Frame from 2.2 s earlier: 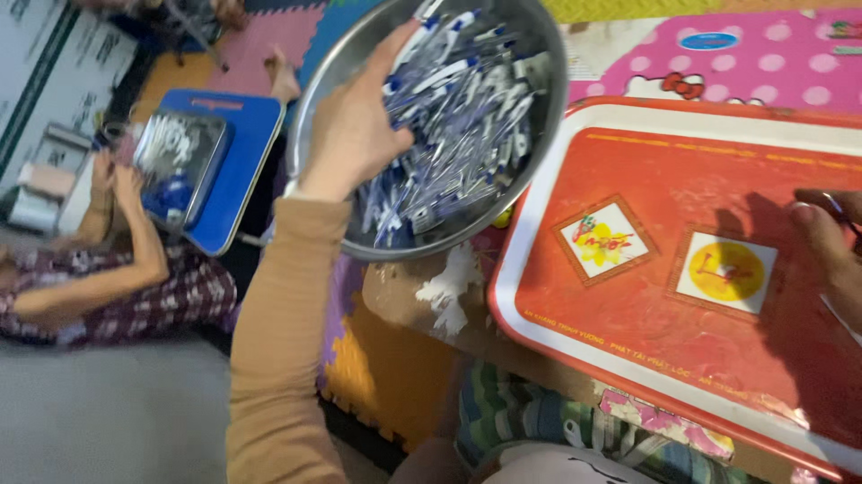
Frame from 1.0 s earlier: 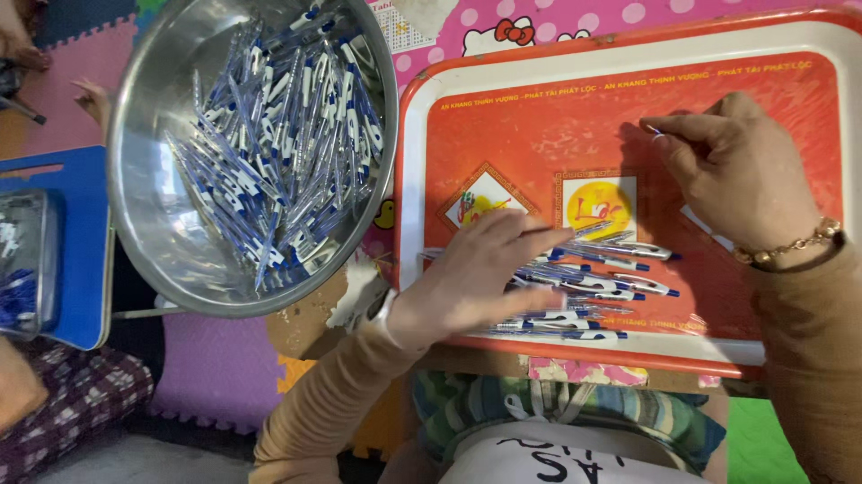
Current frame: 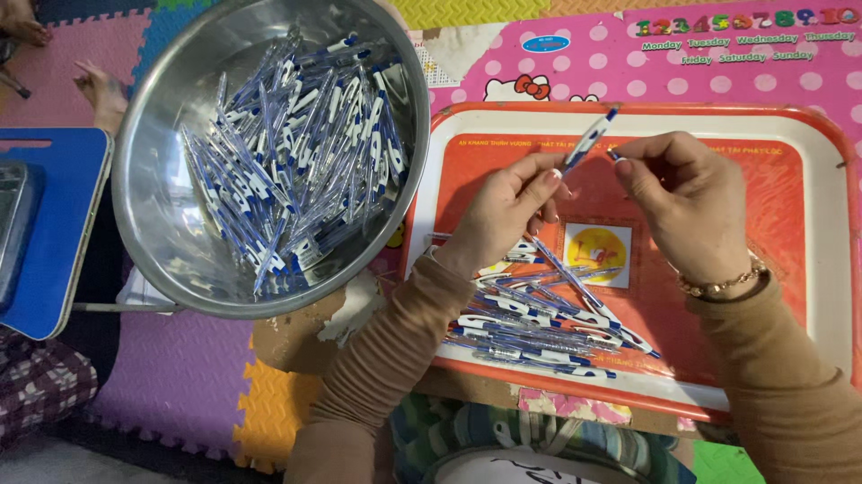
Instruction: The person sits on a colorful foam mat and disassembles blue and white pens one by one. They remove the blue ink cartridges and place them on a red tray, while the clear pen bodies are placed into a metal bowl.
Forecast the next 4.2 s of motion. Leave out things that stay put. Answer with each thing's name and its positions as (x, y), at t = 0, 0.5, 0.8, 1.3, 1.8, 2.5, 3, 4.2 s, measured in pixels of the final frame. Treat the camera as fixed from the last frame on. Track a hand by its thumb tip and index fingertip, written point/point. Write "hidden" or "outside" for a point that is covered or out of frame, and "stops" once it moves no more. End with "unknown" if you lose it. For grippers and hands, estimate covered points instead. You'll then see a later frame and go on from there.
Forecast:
small blue pry tool: (614, 156) (591, 170) (585, 175) (588, 180) (640, 172) (717, 142) hidden (690, 150)
clear pen with white clip: (575, 159) (577, 170) (574, 172) (579, 175) (568, 165) (557, 186) (588, 174) (452, 166)
blue pen plunger: (610, 116) (617, 127) (611, 129) (611, 132) (606, 123) (672, 147) (633, 169) (664, 137)
left hand: (555, 176)/(574, 159) (559, 186)/(578, 169) (564, 191)/(576, 174) (568, 197)/(575, 176) (558, 182)/(567, 169) (550, 187)/(562, 179) (584, 172)/(587, 165) (547, 190)/(551, 172)
right hand: (622, 165)/(624, 162) (603, 179)/(601, 171) (597, 182)/(592, 172) (600, 185)/(589, 174) (611, 171)/(601, 158) (676, 130)/(674, 128) (630, 157)/(608, 153) (645, 155)/(639, 147)

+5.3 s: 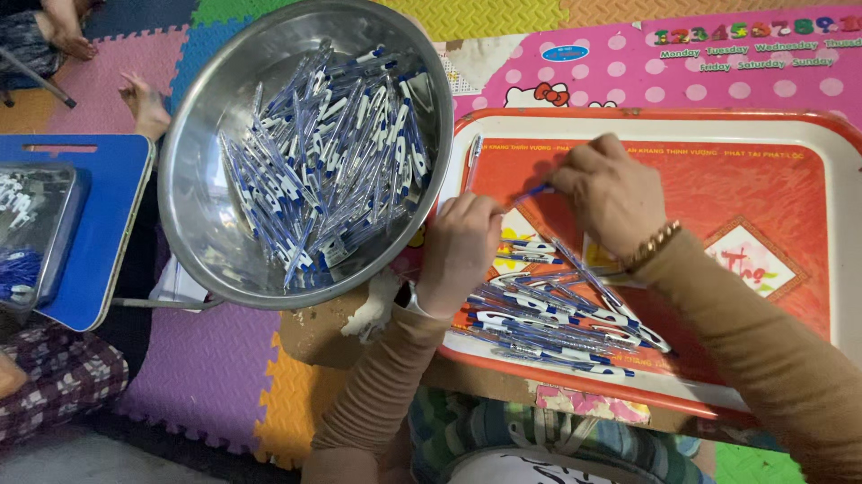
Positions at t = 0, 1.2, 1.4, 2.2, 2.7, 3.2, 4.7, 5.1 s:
small blue pry tool: hidden (833, 136) (704, 148) (590, 197) (600, 200) (663, 183) (679, 178) (691, 172)
clear pen with white clip: hidden (598, 248) (577, 193) (575, 199) (583, 206) (584, 198) (586, 182) (504, 194)
thin blue ink cartridge: (519, 199) (552, 152) stops
blue pen plunger: (541, 188) (528, 161) stops
blue pen plunger: hidden (678, 251) (620, 152) (607, 145) (626, 148) (644, 165) (654, 194) (682, 177)
left hand: (497, 217)/(502, 216) (598, 254)/(613, 239) (568, 207)/(575, 189) (577, 217)/(575, 200) (584, 223)/(581, 209) (571, 210)/(582, 200) (581, 179)/(594, 170) (494, 200)/(503, 179)
right hand: (565, 187)/(559, 193) (779, 142)/(814, 127) (707, 146)/(671, 154) (599, 202)/(594, 196) (614, 205)/(606, 205) (621, 179)/(609, 167) (622, 188)/(614, 193) (635, 180)/(632, 185)

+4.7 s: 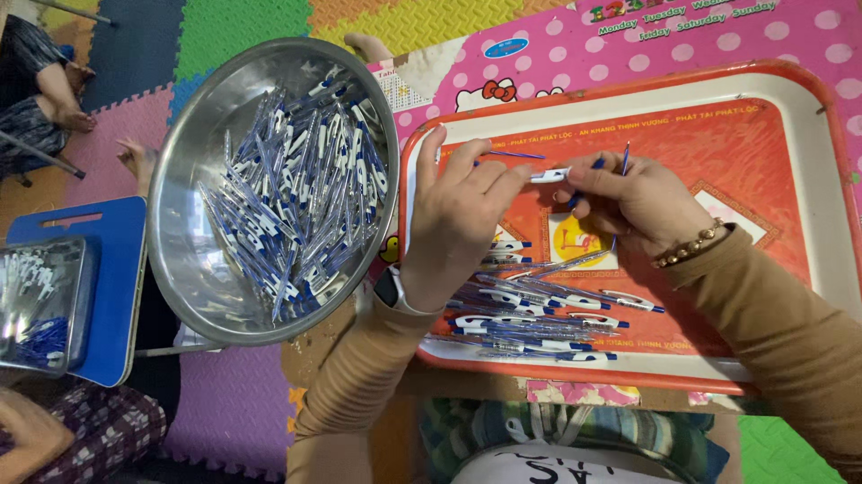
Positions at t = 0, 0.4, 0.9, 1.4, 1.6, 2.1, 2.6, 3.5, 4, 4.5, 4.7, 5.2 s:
small blue pry tool: (625, 159) (637, 150) (620, 166) (573, 190) (550, 218) (730, 107) (793, 88) (592, 158) (543, 188) (538, 195) (542, 198) (559, 191)
clear pen with white clip: (531, 179) (451, 206) (493, 200) (477, 204) (501, 216) (446, 179) stops
clear pen with white clip: hidden hidden hidden hidden hidden hidden hidden (505, 253) (523, 196) (523, 201) (529, 205) (544, 197)
thin blue ink cartridge: hidden (549, 174) (519, 199) (498, 171) stops
blue pen plunger: (585, 184) (612, 162) (589, 176) (513, 191) (532, 184) stops
blue pen plunger: hidden hidden hidden hidden hidden hidden hidden (537, 247) (544, 135) (551, 146) (552, 149) (557, 140)
left hand: (516, 179)/(525, 169) (441, 212)/(446, 191) (485, 205)/(479, 211) (477, 208)/(480, 215) (510, 221)/(505, 228) (434, 197)/(437, 168) (476, 185)/(475, 157) (505, 262)/(499, 254) (517, 184)/(533, 163) (519, 191)/(534, 169) (526, 190)/(537, 172) (548, 203)/(546, 167)
right hand: (572, 177)/(566, 183) (585, 166)/(583, 171) (573, 187)/(576, 192) (528, 209)/(522, 175) (523, 231)/(521, 219) (696, 133)/(712, 130) (754, 115)/(763, 128) (598, 162)/(587, 144) (560, 192)/(550, 186) (553, 199)/(541, 190) (555, 203)/(551, 185) (566, 193)/(562, 182)

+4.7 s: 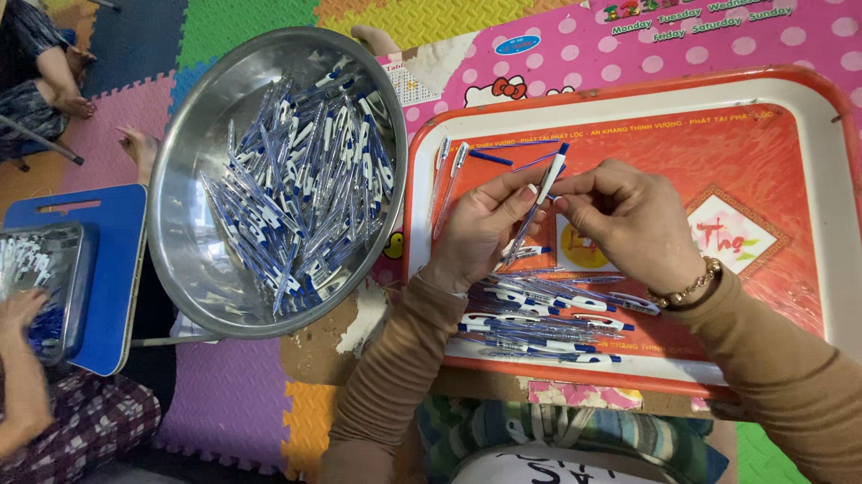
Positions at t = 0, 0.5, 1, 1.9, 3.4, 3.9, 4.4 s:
small blue pry tool: (551, 198) (567, 192) hidden hidden (602, 178) (643, 157) (685, 134)
clear pen with white clip: (537, 204) (553, 197) (543, 188) (543, 184) (473, 188) (479, 194) (449, 172)
thin blue ink cartridge: hidden hidden hidden hidden (559, 205) (539, 189) (526, 183)
blue pen plunger: (563, 148) (569, 139) (581, 148) (613, 182) (608, 188) (515, 170) (515, 170)
left hand: (535, 189)/(546, 172) (557, 204)/(556, 167) (540, 193)/(547, 165) (527, 187)/(549, 164) (485, 200)/(490, 195) (507, 213)/(500, 197) (441, 187)/(436, 154)
right hand: (564, 204)/(561, 185) (575, 194)/(571, 182) (588, 152)/(576, 154) (619, 140)/(597, 152) (581, 196)/(604, 205) (528, 215)/(526, 205) (667, 162)/(680, 160)

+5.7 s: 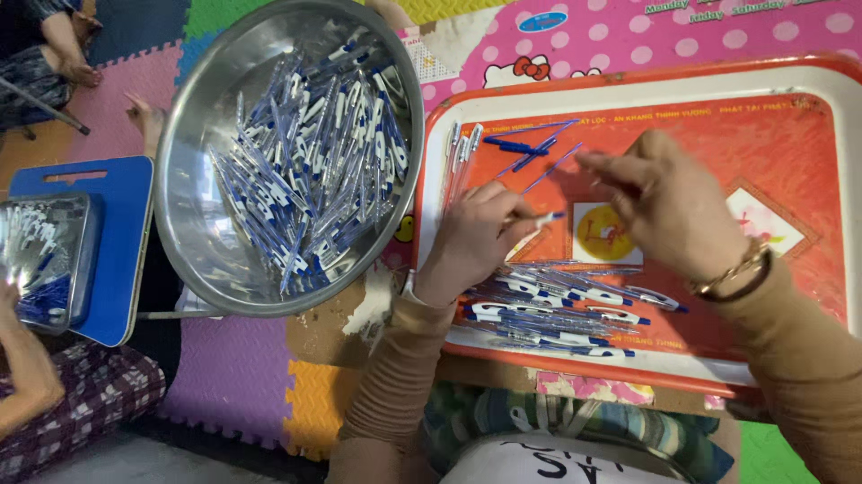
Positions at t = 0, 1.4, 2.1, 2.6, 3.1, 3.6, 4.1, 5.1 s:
small blue pry tool: hidden (550, 202) (615, 168) (637, 157) (658, 147) (678, 137) (625, 170) (638, 153)
clear pen with white clip: (525, 229) (536, 205) (537, 184) (545, 207) (576, 167) (508, 191) (510, 204) (541, 182)
thin blue ink cartridge: hidden hidden hidden hidden hidden (608, 181) (585, 199) (587, 155)
blue pen plunger: (558, 215) (566, 155) (573, 133) (668, 121) (609, 190) (668, 145) (628, 176) hidden
left hand: (536, 223)/(528, 220) (534, 185)/(552, 174) (534, 187)/(546, 157) (536, 201)/(568, 187) (580, 172)/(572, 168) (505, 191)/(510, 173) (496, 211)/(515, 192) (533, 181)/(542, 174)
right hand: (613, 192)/(584, 155) (563, 209)/(561, 196) (576, 160)/(569, 145) (712, 92)/(666, 90) (613, 134)/(576, 192) (611, 156)/(613, 156) (579, 193)/(594, 204) (599, 150)/(573, 169)

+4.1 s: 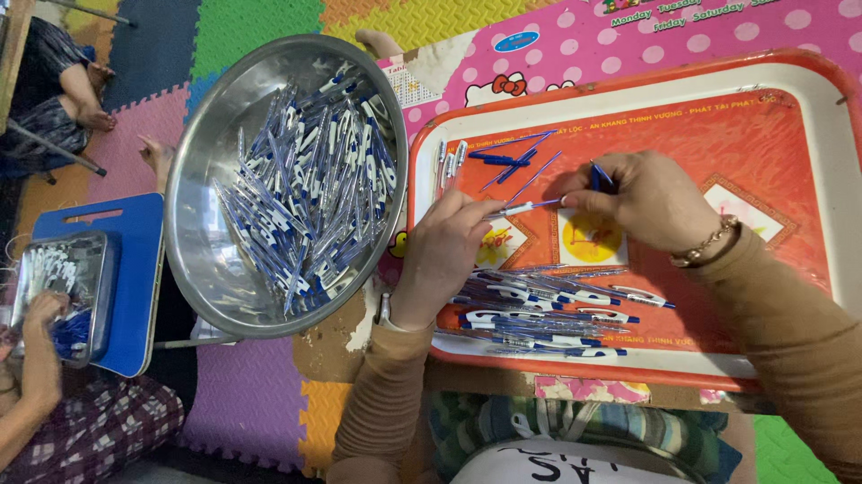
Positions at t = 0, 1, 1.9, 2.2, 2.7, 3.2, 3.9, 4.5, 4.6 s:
small blue pry tool: (603, 173) (613, 156) (808, 73) (840, 67) (737, 88) (634, 131) (563, 185) (568, 187) (571, 187)
clear pen with white clip: (496, 214) (520, 190) (449, 173) (448, 164) (444, 183) stops
clear pen with white clip: (613, 292) (613, 292) (613, 292) (613, 292) (613, 292) (616, 283) (552, 190) (556, 195) (559, 196)
thin blue ink cartridge: (548, 203) (543, 162) (529, 167) stops
blue pen plunger: (594, 179) hidden (545, 176) stops
left hand: (484, 221)/(501, 201) (514, 190)/(522, 183) (455, 206)/(455, 175) (441, 189)/(454, 164) (544, 281)/(550, 267) (602, 284)/(604, 277) (545, 199)/(556, 180) (549, 206)/(550, 185) (552, 206)/(551, 187)
right hand: (562, 199)/(578, 209) (576, 157)/(554, 177) (764, 86)/(755, 80) (778, 91)/(777, 86) (713, 87)/(716, 88) (649, 138)/(636, 128) (572, 187)/(570, 186) (582, 188)/(569, 190) (585, 190)/(573, 183)

